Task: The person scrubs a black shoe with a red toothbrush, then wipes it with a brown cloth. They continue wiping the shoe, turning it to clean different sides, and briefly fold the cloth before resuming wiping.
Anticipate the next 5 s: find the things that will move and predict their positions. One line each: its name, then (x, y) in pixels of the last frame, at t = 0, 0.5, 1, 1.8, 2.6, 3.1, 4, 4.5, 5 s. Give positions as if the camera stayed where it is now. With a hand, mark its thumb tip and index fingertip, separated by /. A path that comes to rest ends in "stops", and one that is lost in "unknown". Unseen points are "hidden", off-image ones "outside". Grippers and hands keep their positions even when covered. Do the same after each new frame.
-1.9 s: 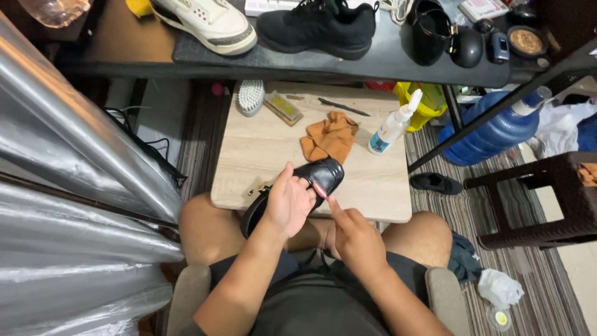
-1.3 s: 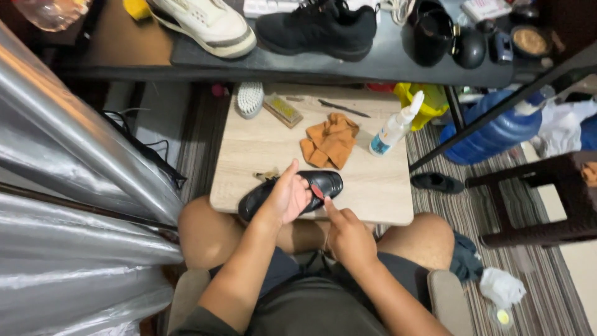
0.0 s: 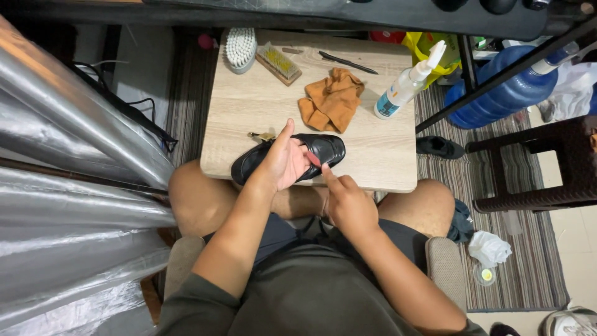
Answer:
red toothbrush: (317, 162) (327, 151) (340, 159) (333, 151) (327, 151) (337, 152) (323, 152) (331, 155) (322, 167)
right hand: (335, 192)/(324, 166) (343, 180)/(334, 156) (358, 186)/(347, 162) (351, 180)/(340, 156) (345, 179)/(334, 158) (354, 177)/(345, 158) (340, 180)/(329, 157) (349, 180)/(339, 160) (341, 195)/(330, 171)

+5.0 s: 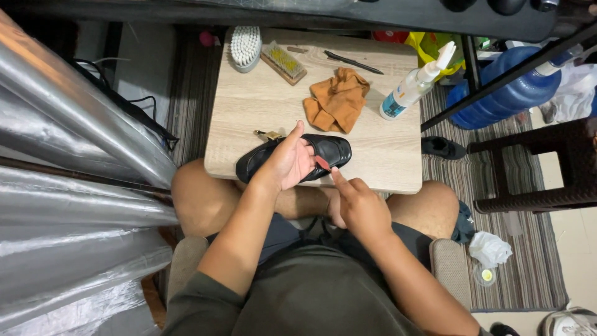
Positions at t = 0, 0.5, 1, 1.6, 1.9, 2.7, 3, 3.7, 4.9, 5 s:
red toothbrush: (326, 166) (323, 151) (334, 155) (327, 162) (332, 148) (322, 155) (335, 166) (340, 162) (325, 153) (320, 163)
right hand: (345, 194)/(333, 171) (341, 178)/(330, 157) (350, 179)/(340, 159) (347, 188)/(335, 167) (349, 175)/(339, 154) (340, 182)/(330, 160) (353, 193)/(341, 170) (358, 189)/(347, 167) (341, 182)/(332, 158) (338, 191)/(329, 169)

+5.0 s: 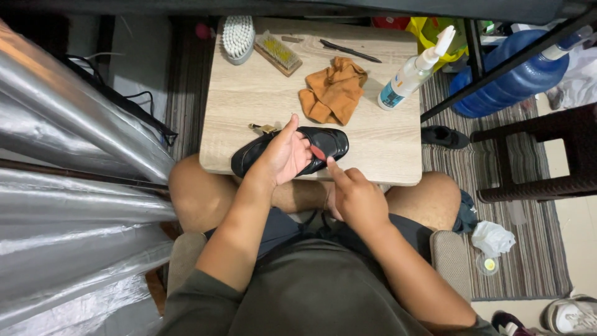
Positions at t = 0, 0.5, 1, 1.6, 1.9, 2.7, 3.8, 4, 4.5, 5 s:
black leather buckle shoe: (300, 147) (303, 147) (292, 146) (294, 150) (296, 153) (298, 148) (276, 142) (278, 145) (279, 149) (289, 145)
red toothbrush: (321, 156) (384, 143) (383, 137) hidden hidden hidden (397, 149) stops
brown cloth: (333, 91) (333, 91) (333, 91) (335, 92) (340, 87) (383, 147) (337, 141) (347, 146) (364, 155) (353, 151)
left hand: (294, 117)/(319, 132) (295, 117)/(318, 130) (282, 115)/(302, 130) (286, 119)/(310, 131) (289, 124)/(306, 137) (290, 115)/(309, 132) (292, 99)/(312, 123) (294, 100)/(325, 125) (300, 99)/(324, 131) (297, 111)/(313, 130)
right hand: (340, 184)/(330, 162) (398, 157)/(393, 143) (394, 151)/(391, 140) (347, 129)/(336, 108) (352, 106)/(346, 101) (391, 150)/(402, 144) (305, 155)/(310, 132) (298, 155)/(306, 127) (306, 151)/(310, 133) (315, 159)/(317, 154)

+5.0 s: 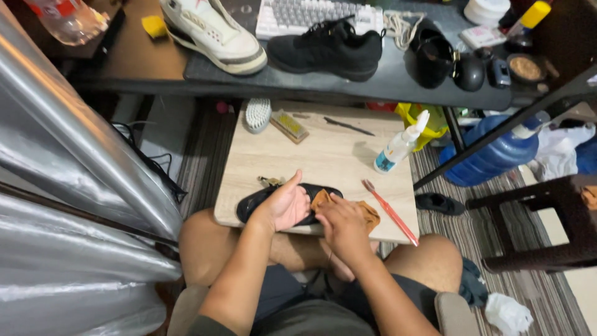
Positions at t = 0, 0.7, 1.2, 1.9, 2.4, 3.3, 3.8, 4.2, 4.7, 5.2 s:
brown cloth: (349, 209) (351, 199) (348, 211) (351, 205) (332, 199) (348, 207) (337, 191) (351, 203) (334, 211) (339, 212)
left hand: (300, 174)/(314, 191) (298, 164)/(316, 188) (297, 170)/(318, 190) (292, 166)/(316, 188) stops
right hand: (315, 215)/(317, 211) (310, 200)/(309, 190) (314, 218)/(316, 216) (312, 204)/(310, 195) (337, 195)/(331, 192) (315, 214)/(313, 205) (329, 197)/(332, 191) (326, 215)/(327, 192) (315, 229)/(306, 205) (317, 226)/(311, 202)

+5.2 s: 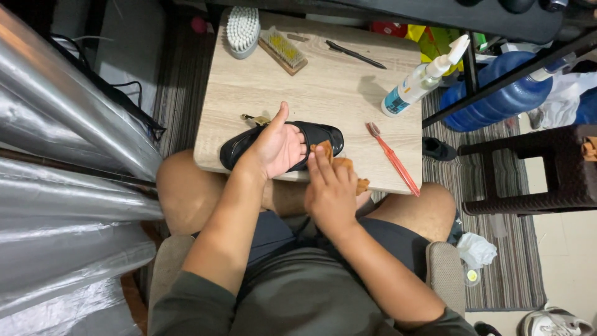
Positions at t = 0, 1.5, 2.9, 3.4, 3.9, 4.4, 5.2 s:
black leather buckle shoe: (290, 145) (289, 143) (288, 143) (291, 143) (277, 149) (295, 138) (303, 118)
brown cloth: (340, 165) (313, 153) (331, 137) (317, 180) (312, 176) (317, 140) (332, 166)
left hand: (284, 107)/(311, 130) (283, 103)/(308, 126) (284, 106)/(306, 128) (287, 104)/(306, 127) (297, 123)/(297, 125) (289, 105)/(297, 118) (256, 95)/(288, 102)
right hand: (316, 181)/(310, 154) (307, 183)/(300, 157) (325, 159)/(321, 134) (317, 180)/(309, 161) (320, 172)/(310, 153) (314, 166)/(306, 142) (350, 161)/(351, 139)

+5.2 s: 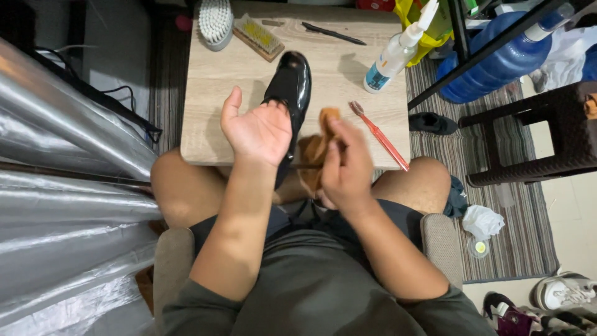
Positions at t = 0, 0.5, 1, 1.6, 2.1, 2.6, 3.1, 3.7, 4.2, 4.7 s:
black leather buckle shoe: (286, 105) (306, 105) (305, 107) (298, 103) (309, 111) (299, 113) (264, 122) (276, 122) (302, 133) (302, 136)
brown cloth: (318, 150) (338, 103) (322, 140) (317, 144) (347, 130) (325, 143) (303, 150) (292, 195) (323, 195) (337, 185)
left hand: (234, 86)/(271, 91) (240, 97)/(277, 105) (219, 97)/(278, 90) (202, 97)/(274, 77) (223, 96)/(286, 99) (220, 99)/(274, 102) (216, 89)/(246, 99) (273, 99)/(291, 104) (288, 157)/(300, 123) (310, 156)/(302, 102)
right hand: (336, 143)/(334, 120) (333, 133)/(335, 110) (321, 166)/(318, 144) (323, 168)/(314, 152) (344, 156)/(338, 141) (324, 164)/(316, 152) (304, 155)/(304, 134) (284, 146)/(287, 153) (310, 145)/(315, 151) (314, 151)/(311, 140)

